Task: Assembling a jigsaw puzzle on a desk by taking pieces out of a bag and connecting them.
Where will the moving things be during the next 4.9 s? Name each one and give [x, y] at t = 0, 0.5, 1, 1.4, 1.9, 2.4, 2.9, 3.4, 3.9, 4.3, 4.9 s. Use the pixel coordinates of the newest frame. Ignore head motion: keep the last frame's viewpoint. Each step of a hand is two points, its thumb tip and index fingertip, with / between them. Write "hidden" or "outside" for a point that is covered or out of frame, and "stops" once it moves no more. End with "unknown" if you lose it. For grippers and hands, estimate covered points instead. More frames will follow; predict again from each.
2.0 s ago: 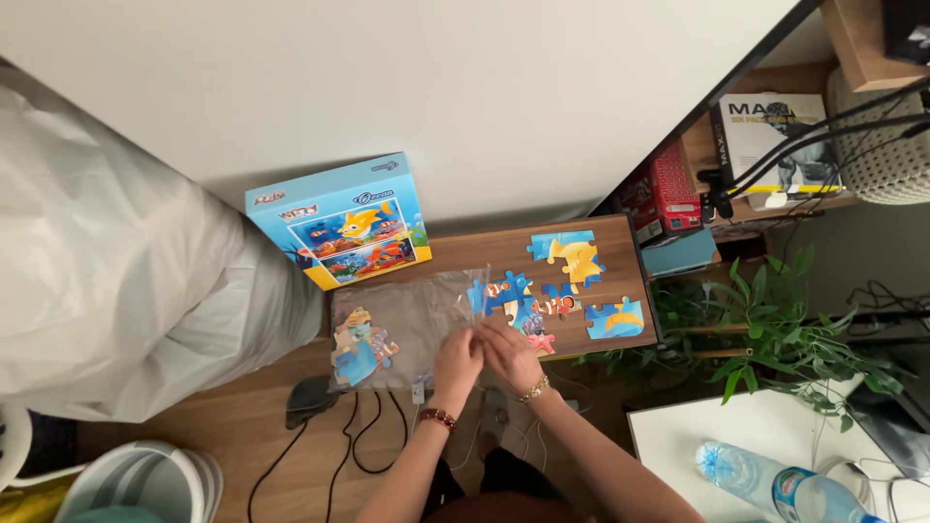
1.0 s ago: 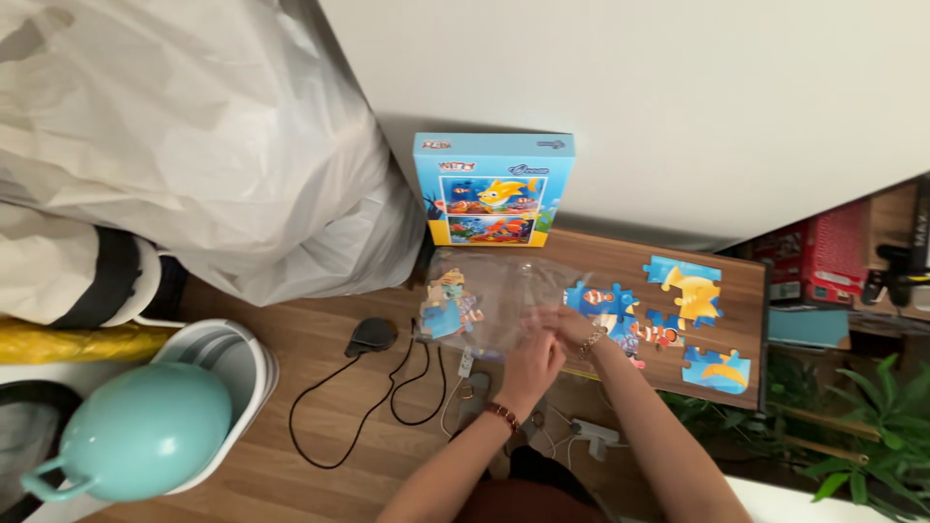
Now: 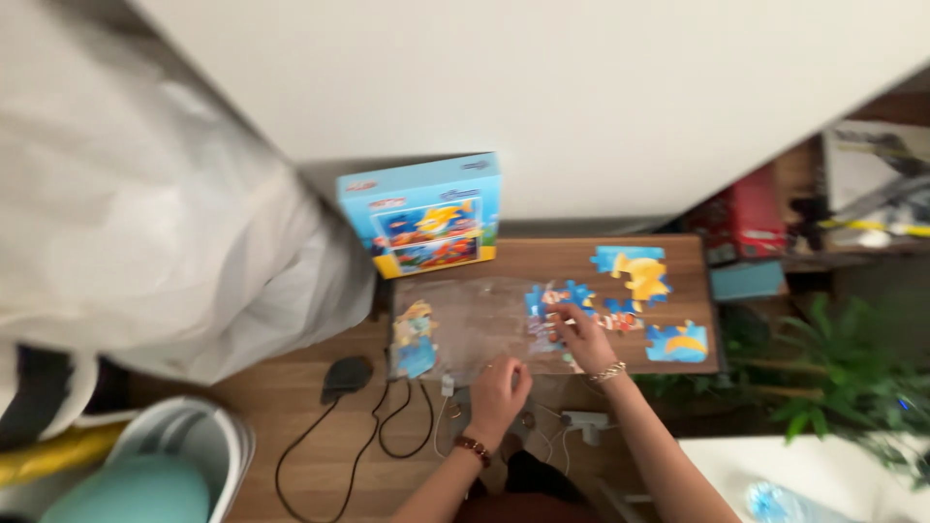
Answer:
purple clownfish puzzle piece: [545, 321] [626, 329] [603, 326] [603, 326] [593, 333] [596, 335] [605, 332] [612, 332] [644, 324] stops
left hand: [525, 368]/[518, 370] [588, 366]/[590, 356] [586, 376]/[578, 326] [575, 375]/[577, 328] [569, 384]/[573, 337] [573, 386]/[572, 340] [570, 380]/[571, 338] [568, 381]/[569, 338] [580, 379]/[574, 340] [594, 389]/[593, 342] [587, 391]/[593, 341]
right hand: [553, 326]/[547, 313] [631, 324]/[636, 301] [608, 317]/[605, 302] [604, 318]/[603, 303] [601, 326]/[609, 315] [599, 328]/[608, 319] [595, 358]/[594, 331] [589, 365]/[593, 332] [596, 355]/[599, 324] [624, 318]/[621, 291] [619, 322]/[618, 286]

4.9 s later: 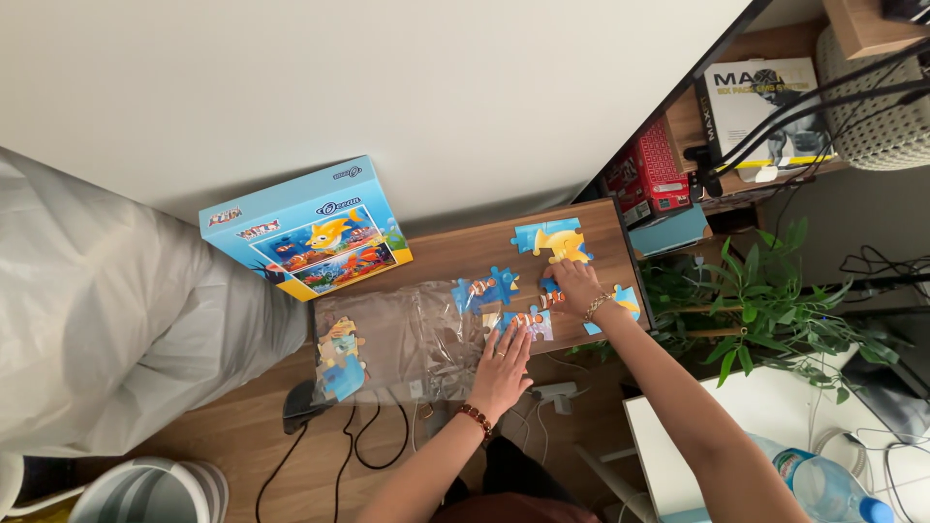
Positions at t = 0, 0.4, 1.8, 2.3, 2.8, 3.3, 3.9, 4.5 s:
blue and orange clownfish puzzle piece: [552, 293] [557, 274] [540, 275] [498, 299] [472, 332] stops
left hand: [531, 383]/[527, 333] [535, 374]/[527, 325] [554, 361]/[537, 318] [484, 365]/[473, 344] [462, 368]/[451, 342] [480, 373]/[461, 341] [481, 370]/[464, 341] [460, 356]/[447, 344]
right hand: [553, 309]/[546, 274] [554, 268]/[551, 255] [552, 269]/[546, 253] [519, 299]/[509, 282] [479, 320]/[470, 309] [525, 310]/[518, 298] [513, 347]/[516, 312] [467, 337]/[473, 323]

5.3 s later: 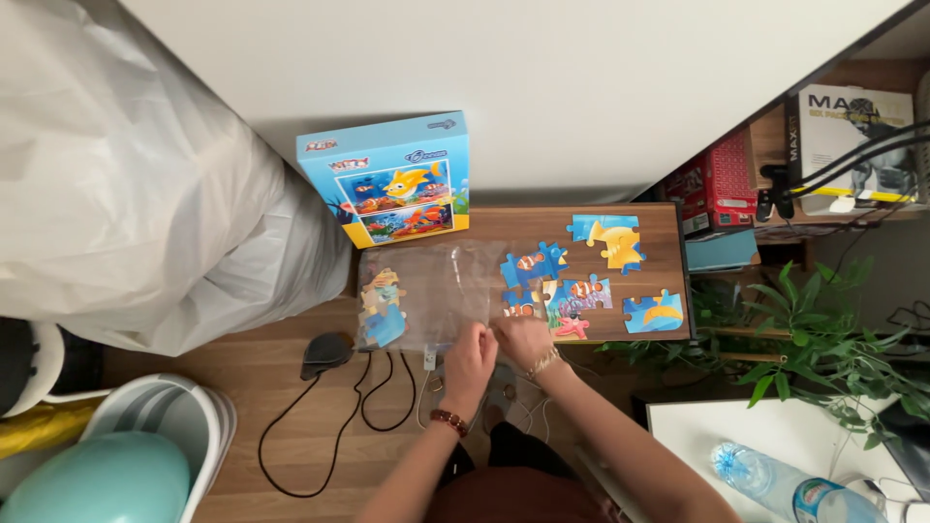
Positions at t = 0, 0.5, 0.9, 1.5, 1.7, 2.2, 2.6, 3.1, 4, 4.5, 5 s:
clear plastic bag: [430, 298] [435, 299] [448, 301] [450, 303] [451, 303] [450, 303] [447, 301] [453, 308] [456, 300] [444, 308] [446, 311]
light blue corner puzzle piece: [384, 327] [384, 327] [400, 324] [410, 326] [412, 325] [420, 320] [477, 296] [570, 235] [507, 224] stops
left hand: [490, 333]/[483, 335] [478, 347]/[473, 346] [395, 338]/[380, 317] [391, 334]/[386, 322] [391, 332]/[387, 323] [394, 332]/[387, 322] [384, 331]/[378, 322] [397, 319]/[374, 304] [494, 332]/[494, 315] [531, 331]/[514, 309] [514, 323]/[504, 308]
right hand: [497, 327]/[495, 323] [450, 305]/[438, 297] [433, 316]/[432, 320] [429, 325]/[434, 322] [430, 319]/[434, 319] [437, 317]/[437, 318] [492, 297]/[496, 286] [577, 246]/[576, 216] [517, 221]/[513, 208] [531, 321]/[532, 314] [541, 314]/[537, 310]

